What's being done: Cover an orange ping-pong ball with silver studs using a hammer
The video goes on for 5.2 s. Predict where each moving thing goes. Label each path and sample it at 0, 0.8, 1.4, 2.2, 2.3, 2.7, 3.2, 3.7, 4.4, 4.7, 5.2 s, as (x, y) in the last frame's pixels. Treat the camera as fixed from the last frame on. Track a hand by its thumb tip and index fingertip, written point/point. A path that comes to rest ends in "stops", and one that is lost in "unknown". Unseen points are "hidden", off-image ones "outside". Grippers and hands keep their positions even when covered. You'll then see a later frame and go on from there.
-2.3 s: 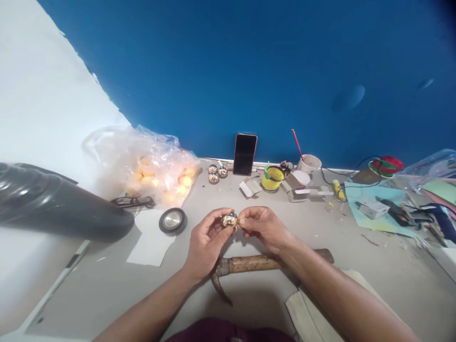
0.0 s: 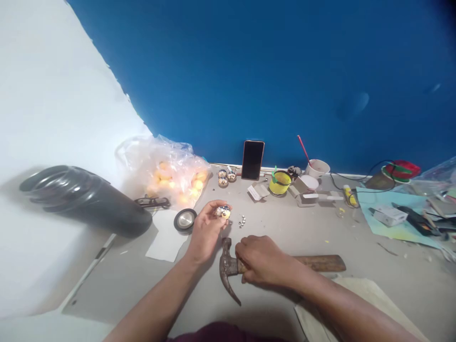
orange ping-pong ball covered with silver studs: (223, 213) (229, 216) (226, 213) (228, 213) (233, 217) (240, 224) (241, 224) (242, 224) (241, 223) (232, 218) (229, 214)
claw hammer with wooden handle: (269, 265) (293, 226) (294, 226) (266, 260) stops
left hand: (228, 218)/(225, 207) (237, 225)/(236, 210) (234, 222)/(231, 208) (224, 212)/(230, 205) (230, 216)/(234, 208) (234, 219)/(238, 207) (240, 221)/(241, 209) (240, 222)/(241, 213) (234, 216)/(242, 212) (229, 211)/(235, 207) (223, 210)/(232, 214)
right hand: (244, 278)/(244, 262) (257, 218)/(245, 206) (259, 223)/(251, 219) (239, 266)/(242, 256) (241, 244)/(242, 232) (238, 234)/(239, 220) (240, 234)/(238, 219) (240, 232)/(235, 224) (244, 224)/(234, 223) (260, 198)/(256, 202) (258, 209)/(257, 213)

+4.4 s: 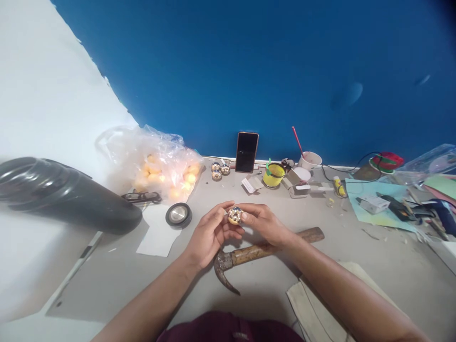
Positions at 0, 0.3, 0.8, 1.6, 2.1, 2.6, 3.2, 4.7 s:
orange ping-pong ball covered with silver studs: (235, 216) (226, 211) (223, 208) (219, 210) (221, 212) (221, 214) (225, 212) (231, 212)
left hand: (228, 209)/(236, 205) (223, 205)/(229, 201) (216, 204)/(226, 208) (215, 203)/(222, 202) (215, 201)/(227, 203) (215, 201)/(228, 203) (222, 209)/(229, 201) (233, 214)/(232, 203)
right hand: (238, 217)/(228, 216) (254, 191)/(249, 195) (252, 201)/(251, 206) (244, 213)/(238, 211) (240, 215)/(240, 216) stops

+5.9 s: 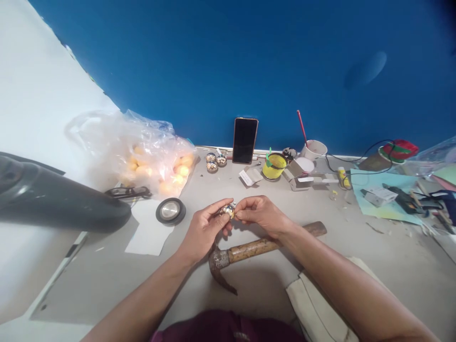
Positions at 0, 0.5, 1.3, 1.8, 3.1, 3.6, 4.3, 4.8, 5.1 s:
orange ping-pong ball covered with silver studs: (228, 211) (229, 213) (226, 214) (230, 212) (212, 203) (217, 212) (223, 212) (205, 200) (200, 199)
claw hammer with wooden handle: (256, 247) (256, 247) (256, 247) (256, 247) hidden (285, 223) (292, 217) (272, 230) (260, 239)
left hand: (231, 214)/(231, 200) (232, 215)/(232, 203) (225, 220)/(227, 205) (233, 216)/(232, 200) (222, 212)/(220, 194) (230, 217)/(231, 205) (234, 223)/(234, 210) (217, 205)/(211, 191) (213, 203)/(206, 190)

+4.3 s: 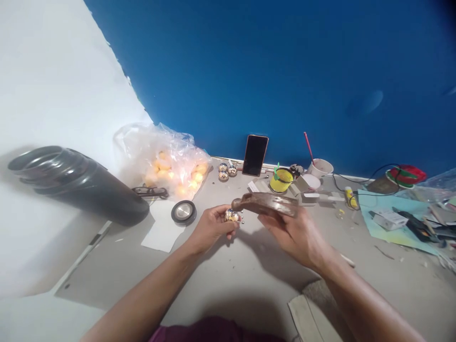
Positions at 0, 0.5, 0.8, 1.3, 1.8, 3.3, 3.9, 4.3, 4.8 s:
orange ping-pong ball covered with silver studs: (232, 217) (217, 205) (213, 202) (217, 204) (223, 207) (233, 214) (235, 217) stops
claw hammer with wooden handle: (296, 223) (276, 236) (265, 247) stops
left hand: (241, 227)/(242, 217) (227, 210)/(222, 197) (225, 207)/(219, 195) (229, 209)/(222, 198) (231, 214)/(230, 198) (241, 221)/(237, 206) (243, 224)/(242, 209) (241, 224)/(241, 208) (242, 229)/(244, 214)
right hand: (261, 216)/(248, 204) (258, 240)/(258, 239) (238, 262)/(241, 250) (239, 218)/(238, 218) (247, 218)/(244, 221) (244, 219)/(245, 218) (242, 221)/(245, 221) (243, 222)/(244, 221) (245, 224)/(245, 225)

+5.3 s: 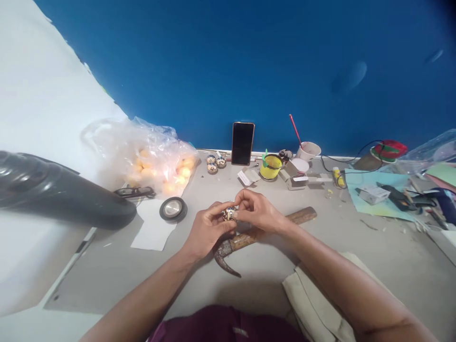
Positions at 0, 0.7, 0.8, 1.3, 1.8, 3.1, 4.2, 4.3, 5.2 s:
orange ping-pong ball covered with silver studs: (230, 214) (223, 209) (223, 208) (212, 199) (210, 200) (207, 197) (215, 202) (216, 200) (222, 205)
claw hammer with wooden handle: (255, 234) (255, 234) (255, 234) (255, 235) (276, 222) (256, 235) (256, 241) stops
left hand: (239, 222)/(238, 205) (218, 199)/(229, 198) (217, 198)/(229, 198) (221, 208)/(215, 190) (219, 208)/(216, 194) (214, 200)/(211, 189) (223, 208)/(221, 194) (224, 209)/(221, 194) (229, 213)/(226, 197)
right hand: (234, 215)/(238, 209) (238, 205)/(242, 208) (238, 205)/(242, 208) (237, 264)/(235, 240) (242, 228)/(238, 224) (239, 248)/(237, 243) (238, 202)/(237, 203) (239, 202)/(238, 204) (239, 198)/(245, 201)

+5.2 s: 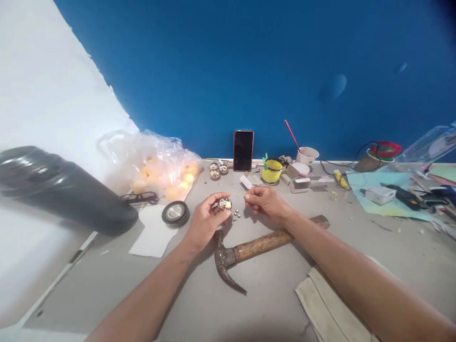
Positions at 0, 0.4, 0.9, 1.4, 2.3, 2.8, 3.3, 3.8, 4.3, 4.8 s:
orange ping-pong ball covered with silver studs: (225, 204) (229, 208) (231, 211) (231, 211) (233, 212) (228, 208) (223, 205) (227, 205) (217, 199) (214, 200)
claw hammer with wooden handle: (261, 244) (261, 244) (261, 244) (261, 244) (261, 244) (261, 244) (261, 244) (261, 244) (263, 245) (286, 205)
small silver stud: (245, 197) (240, 204) (237, 207) (238, 207) (237, 206) hidden hidden hidden hidden hidden
left hand: (232, 212)/(229, 197) (236, 214)/(231, 200) (235, 217)/(234, 203) (235, 217)/(235, 204) (241, 218)/(235, 206) (230, 208)/(231, 201) (219, 202)/(227, 196) (227, 201)/(229, 197) (216, 198)/(219, 192) (221, 208)/(219, 193)
right hand: (242, 197)/(248, 201) (240, 205)/(241, 206) (237, 209)/(239, 209) (236, 209)/(239, 211) (235, 207)/(243, 209) (238, 201)/(248, 207) (237, 211)/(245, 215) (237, 216)/(243, 218) (245, 272)/(241, 250) (249, 205)/(250, 207)

